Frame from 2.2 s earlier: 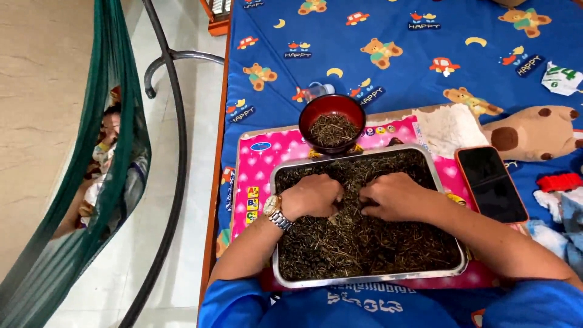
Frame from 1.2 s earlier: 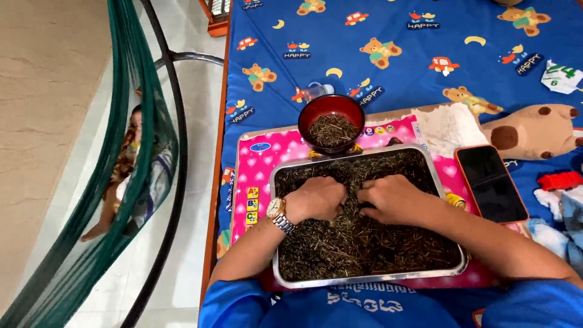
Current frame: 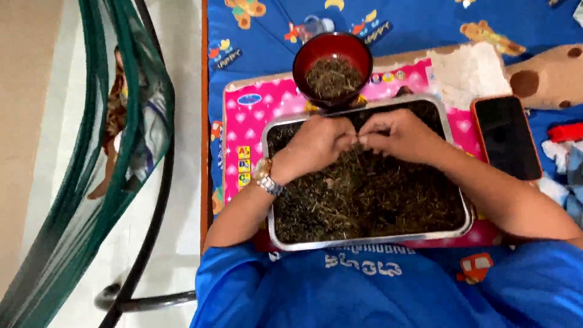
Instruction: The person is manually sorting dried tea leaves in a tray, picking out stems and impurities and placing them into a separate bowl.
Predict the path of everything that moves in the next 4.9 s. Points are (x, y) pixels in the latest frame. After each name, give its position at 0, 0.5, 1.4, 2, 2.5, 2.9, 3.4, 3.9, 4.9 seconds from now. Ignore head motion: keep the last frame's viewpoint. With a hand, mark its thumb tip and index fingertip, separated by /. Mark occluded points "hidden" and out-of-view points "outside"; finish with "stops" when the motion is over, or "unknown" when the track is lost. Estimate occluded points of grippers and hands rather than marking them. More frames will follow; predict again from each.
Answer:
left hand: (351, 140)/(353, 144) (348, 133)/(350, 137) (337, 148)/(341, 140) (336, 145)/(338, 145) (327, 136)/(331, 136) (324, 144)/(324, 143) (336, 147)/(333, 148) stops
right hand: (364, 141)/(360, 140) (366, 139)/(362, 134) (361, 158)/(362, 155) (366, 152)/(366, 154) (361, 84)/(359, 86) (357, 138)/(353, 132) (359, 156)/(361, 151) (355, 157)/(359, 152) (358, 150)/(366, 149)

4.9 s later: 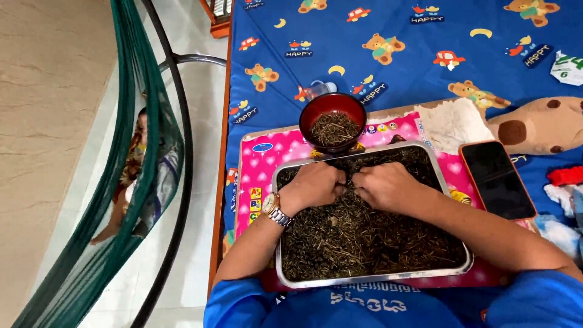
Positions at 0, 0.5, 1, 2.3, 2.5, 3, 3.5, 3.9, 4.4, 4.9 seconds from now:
thin dried tea stem: hidden hidden hidden (355, 167) (364, 155) (353, 158) (331, 117) hidden hidden hidden
left hand: (339, 191)/(336, 192) (337, 203)/(337, 202) (340, 191)/(341, 192) (335, 199)/(336, 196) (337, 195)/(342, 192) (347, 168)/(348, 170) (328, 121)/(329, 119) (328, 168)/(335, 166) (335, 188)/(341, 181) (339, 188)/(340, 186)
right hand: (358, 191)/(366, 191) (363, 186)/(368, 188) (357, 182)/(355, 175) (366, 170)/(359, 170) (373, 156)/(364, 155) (368, 168)/(354, 159) (377, 166)/(372, 157) (388, 175)/(382, 173) (378, 181)/(377, 179) (379, 187)/(381, 184)

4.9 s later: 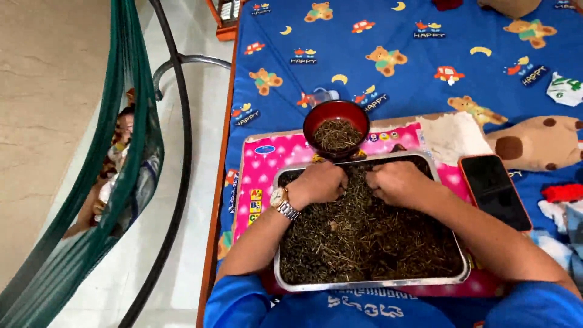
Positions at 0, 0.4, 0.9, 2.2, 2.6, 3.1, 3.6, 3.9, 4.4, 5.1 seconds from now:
thin dried tea stem: hidden hidden hidden hidden hidden (359, 183) (362, 179) (352, 172) (354, 182) hidden
left hand: (340, 194)/(341, 191) (336, 189)/(339, 191) (336, 195)/(338, 195) (341, 202)/(336, 200) (348, 201)/(346, 198) (358, 190)/(356, 191) (360, 185)/(357, 187) (345, 176)/(348, 180) (346, 178)/(349, 182) (327, 170)/(334, 168)
right hand: (379, 194)/(380, 192) (371, 193)/(376, 193) (364, 138)/(361, 140) (365, 202)/(367, 197) (368, 196)/(366, 194) (361, 190)/(360, 177) (363, 188)/(359, 171) (361, 186)/(357, 174) (359, 185)/(354, 179) (381, 179)/(380, 179)

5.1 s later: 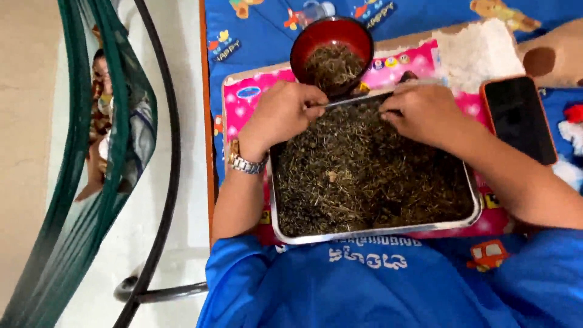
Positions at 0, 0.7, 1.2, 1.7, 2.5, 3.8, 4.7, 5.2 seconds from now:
left hand: (321, 113)/(328, 109) (336, 150)/(330, 140) (345, 148)/(345, 144) (344, 139)/(347, 142) (346, 136)/(351, 137) (333, 115)/(342, 106) (327, 134)/(331, 128) (334, 155)/(333, 148)
right hand: (385, 115)/(384, 115) (372, 129)/(374, 124) (369, 139)/(366, 141) (358, 151)/(362, 140) (361, 145)/(367, 138) (357, 149)/(361, 140) stops

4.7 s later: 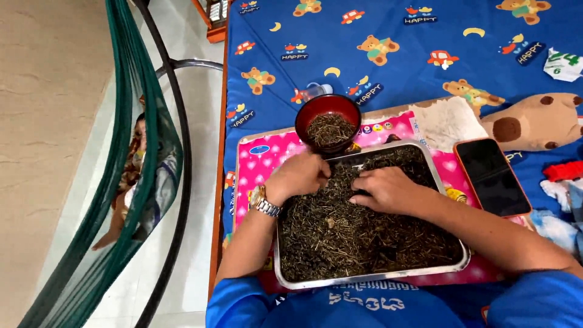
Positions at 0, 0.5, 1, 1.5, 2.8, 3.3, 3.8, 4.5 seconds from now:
left hand: (326, 185)/(330, 180) (334, 205)/(332, 199) (336, 197)/(335, 195) (339, 209)/(335, 205) (322, 196)/(331, 195) (322, 153)/(331, 148) (312, 142)/(307, 110) (326, 198)/(330, 188)
right hand: (354, 200)/(356, 192) (351, 197)/(355, 189) (353, 200)/(354, 194) (355, 201)/(356, 196) (364, 193)/(360, 187) (390, 201)/(383, 190) (533, 184)/(535, 150) (366, 196)/(365, 186)

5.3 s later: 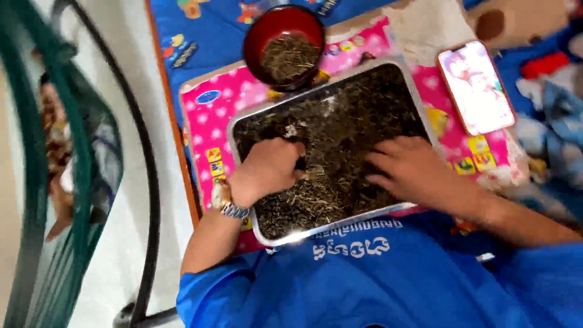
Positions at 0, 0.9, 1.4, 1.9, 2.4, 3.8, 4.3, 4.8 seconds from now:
left hand: (302, 173)/(293, 165) (287, 179)/(283, 177) (268, 202)/(264, 196) (287, 170)/(285, 177) (309, 178)/(310, 179) (278, 109)/(286, 107) (281, 135)/(285, 131) (296, 139)/(298, 133)
right hand: (370, 177)/(366, 157) (466, 113)/(472, 102) (453, 155)/(458, 138) (348, 136)/(342, 130) (331, 121)/(333, 124) (334, 111)/(341, 111) (326, 109)/(327, 106) (333, 122)/(338, 119)

